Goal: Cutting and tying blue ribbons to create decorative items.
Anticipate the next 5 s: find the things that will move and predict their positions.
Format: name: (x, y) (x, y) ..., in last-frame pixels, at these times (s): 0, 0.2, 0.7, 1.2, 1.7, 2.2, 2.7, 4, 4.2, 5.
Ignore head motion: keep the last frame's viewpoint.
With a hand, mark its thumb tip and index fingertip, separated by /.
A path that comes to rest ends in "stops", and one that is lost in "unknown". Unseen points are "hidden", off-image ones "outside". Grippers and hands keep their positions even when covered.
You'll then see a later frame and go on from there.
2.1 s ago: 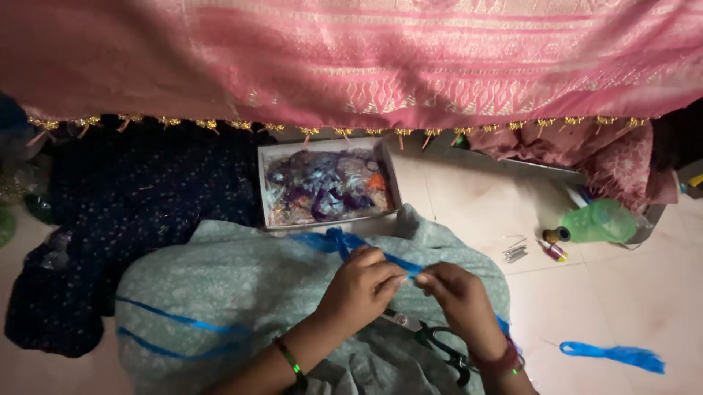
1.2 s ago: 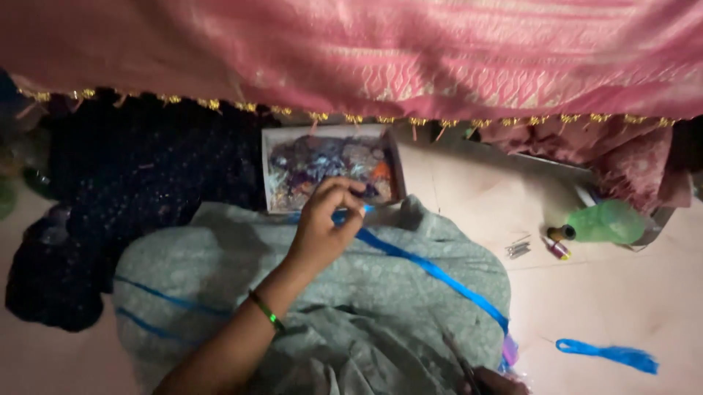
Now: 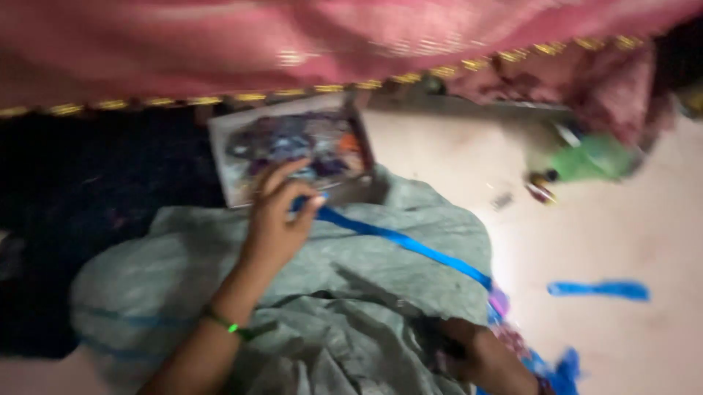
black-handled scissors: (401, 307) (384, 303) stops
blue thread strand: (305, 203) (316, 197) (327, 210) (320, 209) (310, 209) (302, 236) (302, 237) (294, 254) (307, 247) (438, 198)
metal needle: hidden hidden hidden hidden (406, 207) (309, 241) (308, 245) (311, 264) (295, 267) (199, 287)
left hand: (321, 198)/(311, 196) (327, 198)/(320, 193) (335, 208)/(325, 206) (331, 209)/(322, 208) (306, 217)/(308, 218) (292, 228)/(294, 220) (292, 230)/(293, 225) (313, 267)/(317, 245) (315, 256)/(318, 250) (319, 260)/(322, 252)
right hand: (457, 353)/(441, 322) (489, 321)/(478, 293) (479, 190)/(482, 189) (509, 171)/(512, 170) (428, 205)/(424, 186) (312, 252)/(315, 243) (311, 259)/(312, 253) (311, 242)/(315, 243) (325, 237)/(321, 241) (563, 148)/(563, 151)

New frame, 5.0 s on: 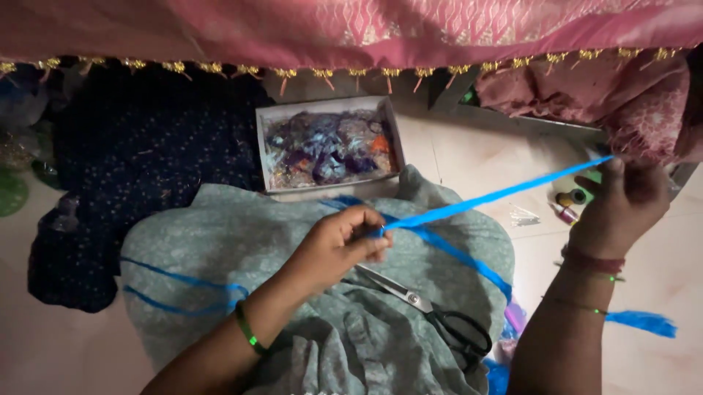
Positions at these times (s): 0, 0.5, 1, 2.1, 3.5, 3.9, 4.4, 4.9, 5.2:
blue thread strand: (494, 196) (316, 196) (391, 210) (613, 279) hidden hidden hidden hidden (625, 343)
thin blue thread strand: (198, 283) (198, 283) (198, 283) (198, 283) (198, 283) (198, 283) (211, 289) (312, 127) (308, 161)
metal needle: (324, 223) (268, 210) hidden hidden hidden hidden hidden hidden hidden
left hand: (382, 240)/(386, 234) (238, 183)/(266, 204) (370, 210)/(384, 213) (339, 221)/(340, 231) (134, 244)/(137, 248) (148, 316)/(148, 304) (175, 246)/(166, 243) (278, 94)/(277, 66) (180, 116)/(166, 110)
right hand: (614, 164)/(614, 166) (377, 226)/(370, 214) (385, 245)/(376, 243) outside unknown

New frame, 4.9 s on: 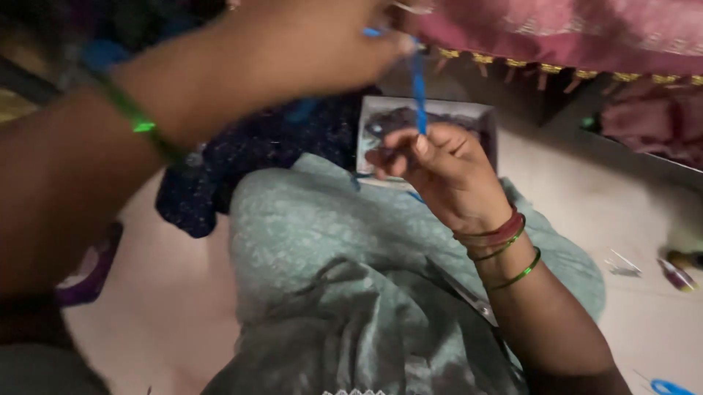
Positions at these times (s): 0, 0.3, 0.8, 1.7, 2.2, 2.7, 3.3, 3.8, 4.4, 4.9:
thick blue thread bundle: (415, 197) (415, 197) (415, 197) (415, 197) (415, 197) (415, 197) (642, 291) outside (556, 224) (552, 232)
thin blue thread strand: (420, 93) (408, 133) (570, 312) (485, 252) (494, 289) (618, 360) (696, 362) outside outside (678, 170)
left hand: (406, 47)/(410, 24) (310, 62)/(300, 57) (406, 183)/(405, 180) (446, 225)/(445, 219) (457, 247)/(456, 240) (469, 228)/(485, 210) (655, 266)/(624, 267) (674, 219)/(641, 231) (606, 207)/(592, 225) (610, 204)/(607, 225)
right hand: (423, 147)/(398, 146) (539, 222)/(523, 229) (652, 368)/(639, 361) (612, 372)/(623, 366) (578, 353)/(565, 349) outside outside outside outside outside

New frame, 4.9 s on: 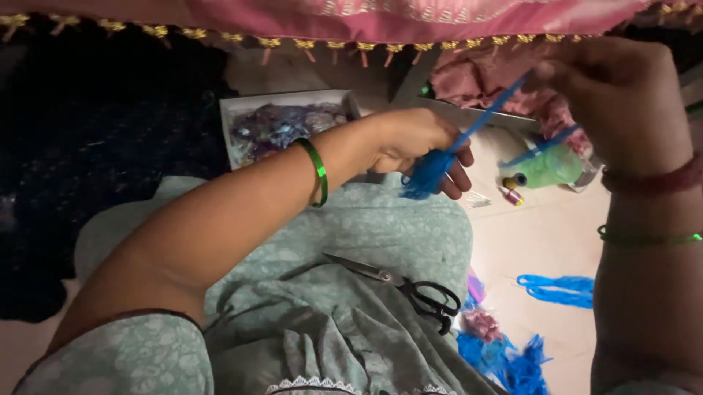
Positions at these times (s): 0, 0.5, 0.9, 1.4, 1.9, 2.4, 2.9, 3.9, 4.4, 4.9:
thick blue thread bundle: (431, 170) (423, 167) (419, 167) (399, 177) (379, 151) (362, 219) (377, 184) (359, 155) (384, 144) (407, 162)
thin blue thread strand: (497, 105) (515, 114) (515, 125) (513, 144) hidden hidden hidden hidden hidden hidden
left hand: (463, 143)/(465, 162) (461, 138)/(458, 161) (456, 141)/(454, 160) (465, 149)/(455, 167) (375, 129)/(344, 148) (362, 204)/(369, 192) (401, 171)/(397, 159) (412, 114)/(407, 97) (372, 82)/(366, 67) (390, 130)/(379, 118)
right hand: (543, 72)/(540, 69) (581, 73)/(577, 76) (580, 93)/(573, 103) (559, 133)/(553, 133) (418, 179)/(407, 182) (396, 226)/(394, 224) (434, 182)/(428, 171) (425, 159)/(417, 131) (448, 177)/(436, 179) (486, 181)/(477, 177)

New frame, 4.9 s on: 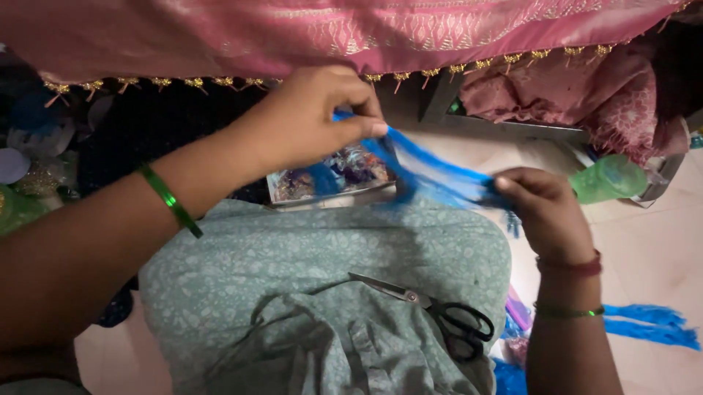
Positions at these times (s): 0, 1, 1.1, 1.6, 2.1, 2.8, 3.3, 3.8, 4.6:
thick blue thread bundle: (417, 165) (414, 182) (396, 188) (398, 163) (404, 178) (380, 199) (409, 187) (383, 161) (402, 181)
left hand: (382, 135)/(373, 125) (393, 143)/(380, 134) (406, 145)/(393, 136) (398, 154)/(388, 143) (374, 158)/(369, 145) (343, 174)/(339, 181) (362, 172)/(361, 155) (396, 169)/(387, 157) (386, 162)/(376, 165)
right hand: (504, 181)/(495, 177) (489, 190)/(480, 179) (468, 185)/(462, 166) (425, 170)/(432, 112) (490, 178)/(487, 144) (446, 218)/(438, 226) (512, 200)/(503, 205) (438, 190)/(442, 142) (456, 191)/(454, 185)

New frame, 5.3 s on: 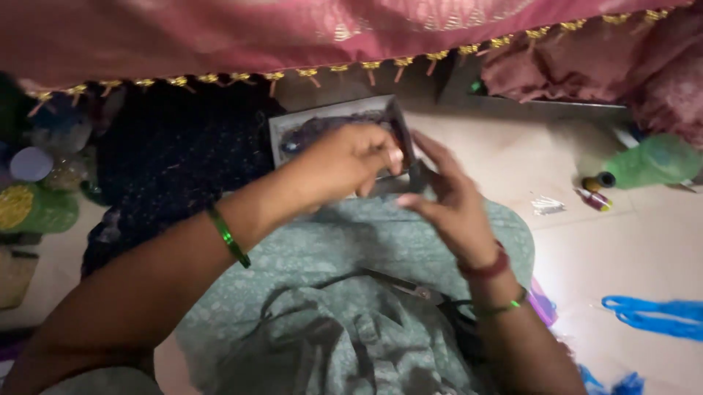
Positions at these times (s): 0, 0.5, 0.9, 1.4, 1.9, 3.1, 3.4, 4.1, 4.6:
thick blue thread bundle: (396, 180) (383, 176) (414, 237) (396, 241) (411, 236) (385, 230) (384, 241) (391, 246) (396, 269)
left hand: (397, 149)/(392, 166) (339, 132)/(343, 147) (369, 235)/(373, 244) (368, 237)/(367, 237) (377, 235)/(371, 234) (361, 232)/(355, 227) (366, 245)/(360, 238) (370, 248)/(368, 249) (350, 256)/(353, 264)
right hand: (403, 200)/(413, 159) (455, 219)/(452, 223) (522, 231)/(526, 223) (428, 252)/(425, 247) (465, 239)/(465, 226) (399, 234)/(395, 195) (415, 229)/(413, 200) (371, 259)/(367, 214) (465, 253)/(462, 253)

